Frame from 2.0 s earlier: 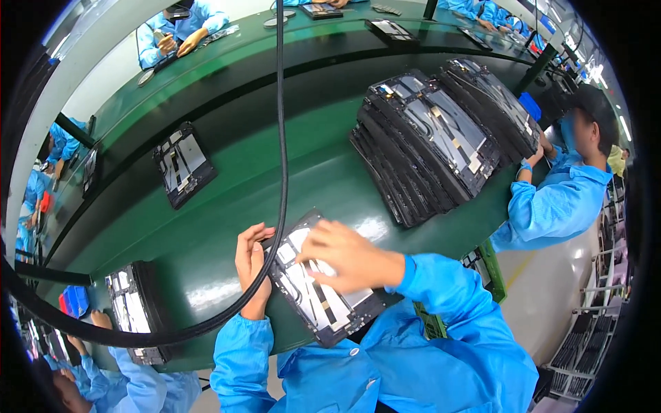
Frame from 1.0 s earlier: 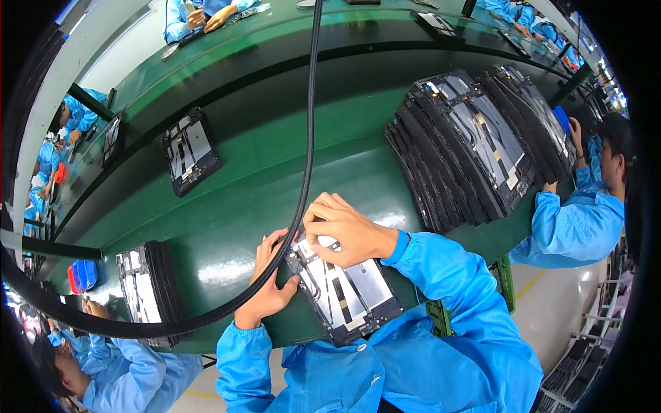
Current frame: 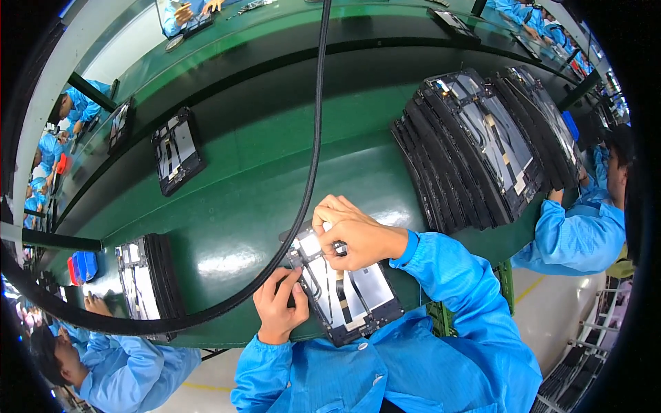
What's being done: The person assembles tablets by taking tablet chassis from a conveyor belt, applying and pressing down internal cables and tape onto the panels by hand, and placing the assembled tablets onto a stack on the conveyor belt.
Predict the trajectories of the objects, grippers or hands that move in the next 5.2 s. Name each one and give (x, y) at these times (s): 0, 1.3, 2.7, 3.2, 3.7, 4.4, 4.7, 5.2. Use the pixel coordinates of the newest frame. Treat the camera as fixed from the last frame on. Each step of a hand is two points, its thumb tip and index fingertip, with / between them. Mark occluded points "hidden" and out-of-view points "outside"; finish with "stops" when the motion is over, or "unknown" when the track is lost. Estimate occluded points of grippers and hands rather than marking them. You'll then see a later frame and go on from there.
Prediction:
left hand: (295, 286)/(297, 272) (321, 290)/(326, 277) (366, 279)/(367, 255) (369, 280)/(364, 256) (357, 277)/(357, 256) (353, 272)/(355, 251) (351, 271)/(353, 252) (348, 268)/(351, 252)
right hand: (334, 258)/(339, 256) (339, 242)/(351, 240) (358, 243)/(367, 238) (356, 243)/(365, 239) (334, 235)/(335, 228) (327, 235)/(324, 228) (328, 235)/(325, 229) (351, 241)/(331, 218)

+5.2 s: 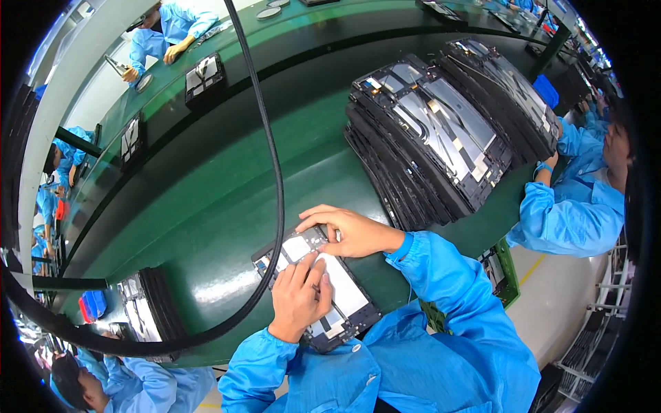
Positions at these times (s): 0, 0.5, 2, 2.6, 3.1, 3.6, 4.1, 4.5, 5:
left hand: (323, 276)/(323, 261) (324, 276)/(324, 261) (296, 338)/(304, 324) (297, 337)/(304, 324) (299, 337)/(305, 325) (301, 339)/(306, 326) (304, 331)/(303, 322) (295, 322)/(295, 313) (290, 321)/(293, 310)
right hand: (323, 249)/(300, 231) (324, 250)/(298, 226) (308, 317)/(300, 313) (316, 312)/(307, 310) (301, 295)/(292, 290) (309, 292)/(301, 294) (295, 289)/(289, 287) (288, 286)/(286, 283) (292, 280)/(288, 279)

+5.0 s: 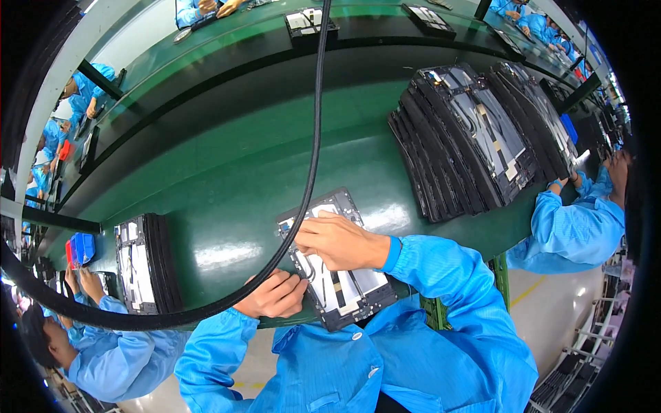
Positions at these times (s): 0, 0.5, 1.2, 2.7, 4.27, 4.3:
black tablet chassis with silver panel and cables: (335, 259) (336, 260) (340, 259) (347, 257) (228, 98) (228, 98)
black tablet chassis with silver panel and cables: (478, 127) (478, 127) (478, 127) (478, 127) (377, 220) (364, 229)
left hand: (297, 294)/(304, 283) (301, 293)/(306, 283) (290, 283)/(298, 272) (347, 319)/(352, 292) (271, 234)/(248, 196) (265, 229)/(247, 194)
right hand: (310, 250)/(308, 248) (301, 253)/(302, 246) (293, 245)/(293, 240) (292, 238)/(284, 225) (379, 299)/(372, 298) (364, 301)/(363, 301)

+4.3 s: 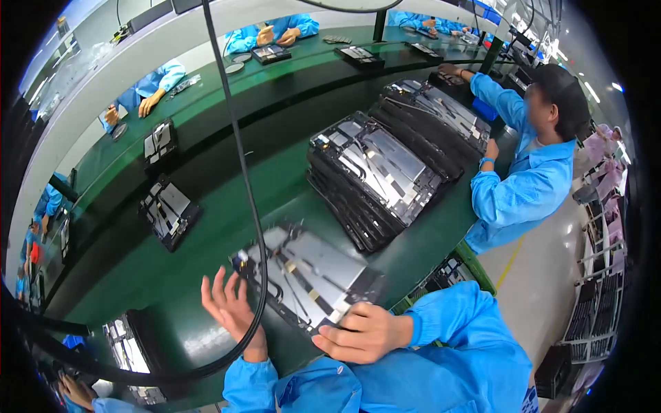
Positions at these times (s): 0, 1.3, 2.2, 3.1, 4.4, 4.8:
black tablet chassis with silver panel and cables: (308, 279) (314, 315) (316, 316) (317, 314) (314, 309) (313, 307)
left hand: (230, 302)/(208, 276) (269, 316)/(263, 273) (270, 317)/(269, 276) (275, 321)/(273, 308) (300, 315)/(302, 304) (325, 308)/(326, 302)
right hand: (328, 337)/(326, 336) (277, 280)/(277, 274) (296, 293)/(296, 288) (298, 292)/(298, 287) (322, 279)/(324, 274) (327, 276)/(330, 272)

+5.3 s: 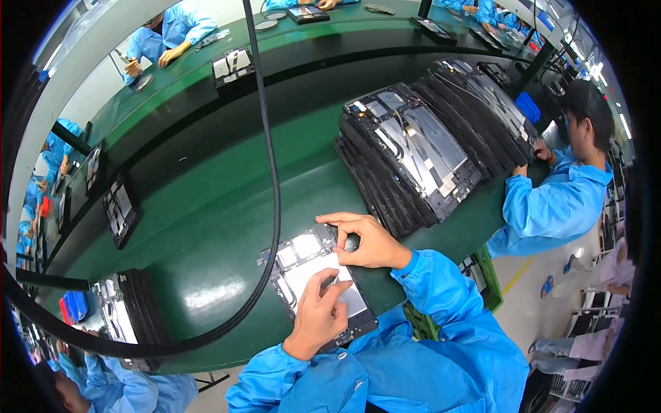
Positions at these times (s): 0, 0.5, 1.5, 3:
left hand: (338, 302)/(348, 284) (327, 294)/(331, 265) (334, 290)/(327, 285) (333, 285)/(328, 283)
right hand: (340, 256)/(346, 250) (337, 258)/(344, 252) (320, 244)/(322, 238) (328, 245)/(332, 245)

